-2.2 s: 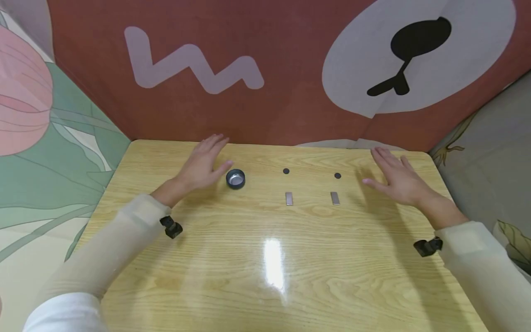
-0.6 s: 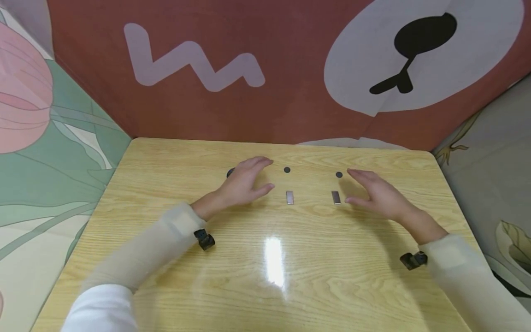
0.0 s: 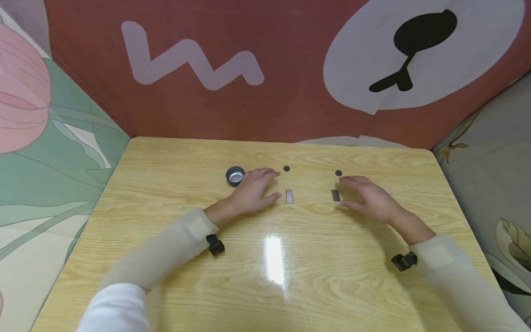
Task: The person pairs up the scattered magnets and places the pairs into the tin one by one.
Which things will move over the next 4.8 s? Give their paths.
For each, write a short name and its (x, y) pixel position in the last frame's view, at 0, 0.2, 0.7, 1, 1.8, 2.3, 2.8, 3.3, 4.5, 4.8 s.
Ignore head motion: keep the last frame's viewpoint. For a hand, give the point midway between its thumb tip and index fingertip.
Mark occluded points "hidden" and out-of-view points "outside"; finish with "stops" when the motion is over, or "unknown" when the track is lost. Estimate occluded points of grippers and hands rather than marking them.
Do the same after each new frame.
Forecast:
left hand: (283, 184) (285, 187) (289, 191) (290, 193) (291, 196) (291, 197) (292, 196) (292, 196) (296, 196) (297, 196)

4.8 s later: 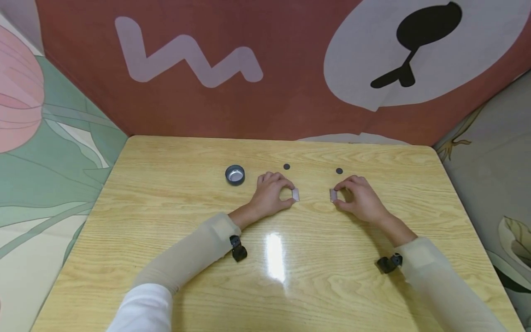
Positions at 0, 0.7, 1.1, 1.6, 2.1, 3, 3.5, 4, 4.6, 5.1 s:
silver rectangular magnet: (295, 195) (298, 194) (300, 194) (302, 193) (304, 194) (307, 193) stops
silver rectangular magnet: (333, 196) (331, 195) (329, 195) (328, 194) (325, 194) (323, 193) (317, 193) stops
left hand: (297, 195) (300, 194) (301, 194) (304, 193) (306, 193) (308, 193) stops
right hand: (338, 197) (334, 196) (332, 197) (331, 196) (329, 196) (326, 195) (320, 195) stops

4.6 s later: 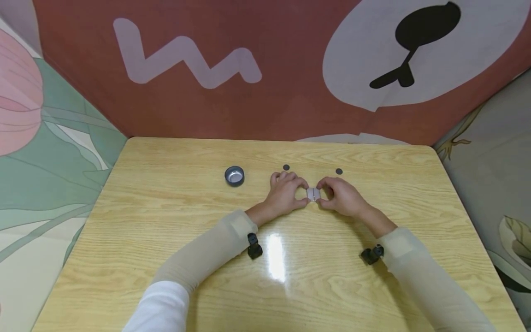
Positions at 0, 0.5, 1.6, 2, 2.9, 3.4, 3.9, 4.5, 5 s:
left hand: (312, 194) (311, 194) (313, 194) (312, 194) (306, 184) (299, 181) (284, 174) (260, 163) (245, 163)

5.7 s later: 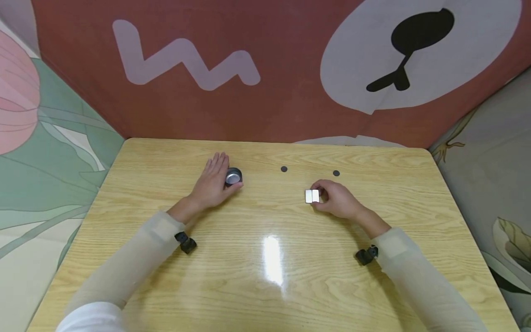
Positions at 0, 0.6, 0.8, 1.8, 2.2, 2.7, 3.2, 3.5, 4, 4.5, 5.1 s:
silver rectangular magnet: (309, 196) (308, 196) (308, 196) (308, 197) (308, 195) (304, 183) (294, 174) (285, 171) (276, 169) (265, 169) (251, 167)
silver rectangular magnet: (315, 196) (315, 195) (315, 195) (315, 197) (315, 194) (311, 183) (301, 174) (293, 171) (283, 169) (271, 169) (257, 167)
right hand: (315, 199) (314, 199) (314, 199) (316, 198) (316, 195) (311, 184) (301, 175) (292, 173) (283, 170) (271, 170) (256, 169)

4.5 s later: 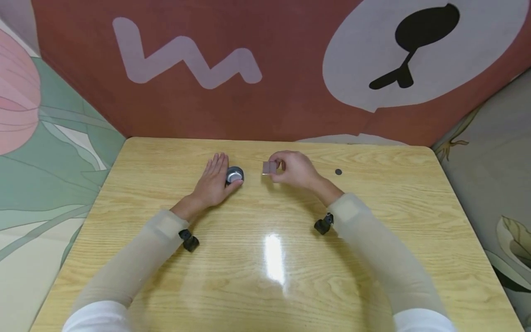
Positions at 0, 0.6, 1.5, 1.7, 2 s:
silver rectangular magnet: (266, 168) (252, 167) (238, 168) (236, 169) (234, 170)
silver rectangular magnet: (273, 168) (259, 166) (244, 167) stops
right hand: (273, 169) (257, 168) (242, 170) (240, 172) (238, 173)

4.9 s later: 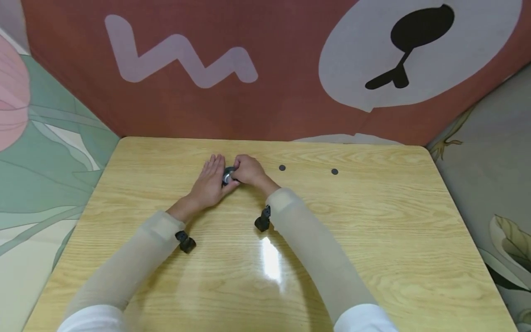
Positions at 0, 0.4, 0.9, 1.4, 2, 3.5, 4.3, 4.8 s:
right hand: (236, 173) (236, 174) (236, 173) (233, 170) (238, 165) (251, 166) unknown

